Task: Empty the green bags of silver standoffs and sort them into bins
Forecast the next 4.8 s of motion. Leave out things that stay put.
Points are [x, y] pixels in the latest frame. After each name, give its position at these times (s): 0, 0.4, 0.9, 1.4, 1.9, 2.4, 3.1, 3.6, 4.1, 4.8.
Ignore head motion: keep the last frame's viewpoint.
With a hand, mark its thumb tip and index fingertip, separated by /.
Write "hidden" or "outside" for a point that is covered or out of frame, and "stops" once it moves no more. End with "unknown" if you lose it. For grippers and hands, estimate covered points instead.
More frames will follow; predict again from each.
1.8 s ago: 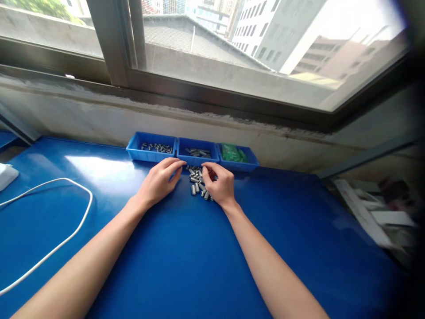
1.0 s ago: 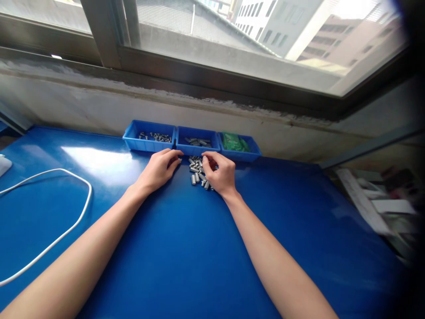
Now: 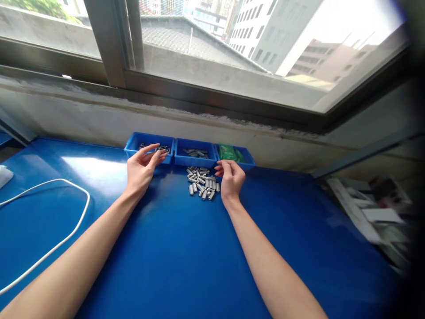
pile of silver standoffs: [202, 183] [197, 182] [189, 183] [184, 184] [188, 184] [188, 184] [191, 186] stops
long silver standoff: hidden hidden hidden hidden hidden hidden hidden [199, 181] [199, 169] hidden
left hand: [163, 151]/[160, 145] [182, 172]/[186, 165] [186, 181]/[190, 171] [171, 165]/[176, 154] [174, 170]/[180, 154] [175, 170]/[181, 160] [186, 188]/[191, 176] [187, 186]/[190, 178] [188, 189]/[197, 171] [187, 187]/[194, 172]
right hand: [224, 161]/[218, 163] [205, 169]/[199, 170] [190, 176]/[187, 172] [191, 174]/[185, 171] [198, 172]/[194, 170] [195, 174]/[194, 163] [203, 183]/[199, 178] [199, 181]/[198, 179] [204, 171]/[204, 166] [208, 173]/[208, 169]

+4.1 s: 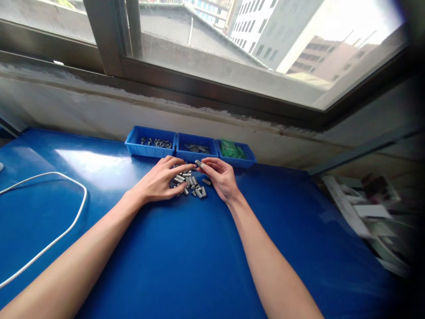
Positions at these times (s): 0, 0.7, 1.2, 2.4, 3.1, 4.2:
long silver standoff: [207, 182] [207, 182] [207, 179] [208, 146] hidden hidden
left hand: [187, 183]/[196, 166] [186, 181]/[193, 167] [186, 179]/[193, 166] [186, 182]/[192, 168] [185, 176]/[188, 166] [182, 169]/[186, 165]
right hand: [203, 165]/[203, 161] [208, 167]/[208, 163] [207, 174]/[206, 178] [212, 144]/[216, 142] [202, 180]/[199, 174] [201, 177]/[197, 179]

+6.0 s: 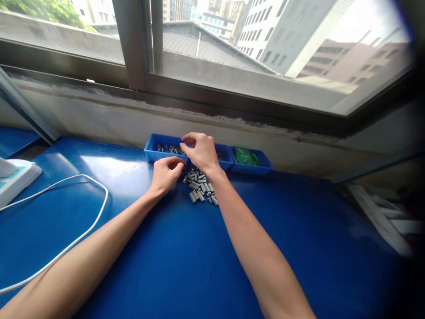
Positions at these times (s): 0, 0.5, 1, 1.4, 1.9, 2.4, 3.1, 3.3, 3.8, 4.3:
short silver standoff: hidden hidden hidden [207, 174] [199, 160] [185, 150] hidden hidden hidden hidden
left hand: [181, 164]/[186, 165] [187, 168]/[192, 169] stops
right hand: [183, 143]/[180, 142] [211, 178]/[209, 178] [209, 178]/[206, 179] [209, 176]/[207, 174] [200, 162]/[204, 158] [188, 151]/[188, 148] [211, 175]/[203, 174] [211, 174]/[203, 175] [209, 176]/[206, 174] [207, 172]/[202, 169]

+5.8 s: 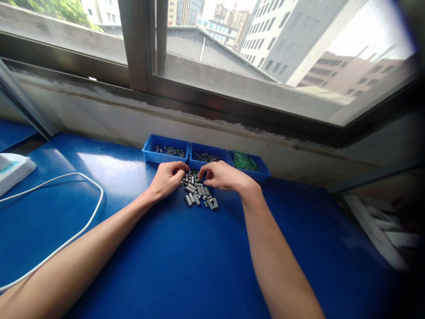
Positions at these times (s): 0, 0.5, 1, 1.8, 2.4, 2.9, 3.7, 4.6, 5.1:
short silver standoff: hidden hidden hidden hidden hidden [207, 184] [201, 172] [202, 171] hidden
right hand: [208, 183]/[200, 182] [207, 184]/[202, 182] [212, 183]/[210, 182] [207, 173]/[201, 172] [212, 181]/[205, 179] [212, 188]/[211, 188] [207, 178]/[207, 178] [201, 171]/[202, 176] [206, 171]/[205, 177]

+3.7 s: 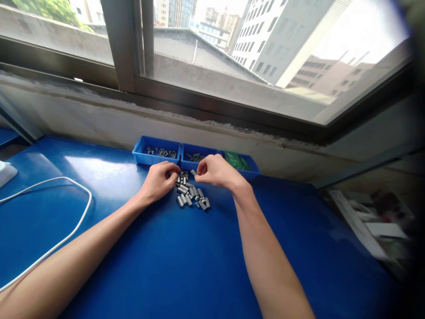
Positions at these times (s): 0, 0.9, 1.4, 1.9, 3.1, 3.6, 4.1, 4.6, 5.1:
short silver standoff: hidden hidden hidden [172, 178] [186, 172] [172, 151] hidden hidden hidden
short silver standoff: hidden hidden hidden hidden hidden [174, 185] [175, 184] [182, 167] [168, 151]
left hand: [175, 172]/[182, 173] [177, 173]/[180, 173] [177, 173]/[179, 173] [170, 179]/[174, 177] [189, 172]/[186, 176] [175, 151]/[172, 151] [173, 185]/[174, 187] [185, 167]/[182, 170] [168, 145]/[164, 144]
right hand: [199, 178]/[199, 178] [192, 171]/[194, 177] [198, 171]/[197, 177] stops

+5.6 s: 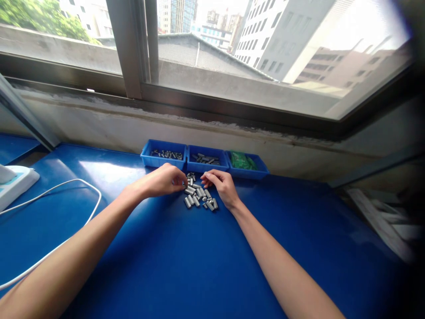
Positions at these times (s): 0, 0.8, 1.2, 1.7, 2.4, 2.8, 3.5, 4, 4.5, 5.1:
short silver standoff: [185, 185] [184, 168] hidden hidden hidden hidden hidden hidden hidden hidden
short silver standoff: hidden hidden hidden hidden hidden hidden hidden hidden [192, 176] [168, 148]
left hand: [182, 187]/[187, 189] [189, 170]/[184, 172] [165, 140]/[166, 151] [184, 185]/[187, 179] [180, 180]/[184, 178] [187, 178]/[189, 176] [183, 174]/[188, 172] [184, 178]/[184, 178] [190, 179]/[194, 169] [170, 151]/[170, 149]
right hand: [205, 172]/[202, 180] [205, 172]/[203, 180] [205, 172]/[203, 180] [205, 173]/[202, 180] [205, 172]/[202, 180] [205, 173]/[202, 179] [201, 184]/[200, 183] [201, 173]/[200, 175] stops

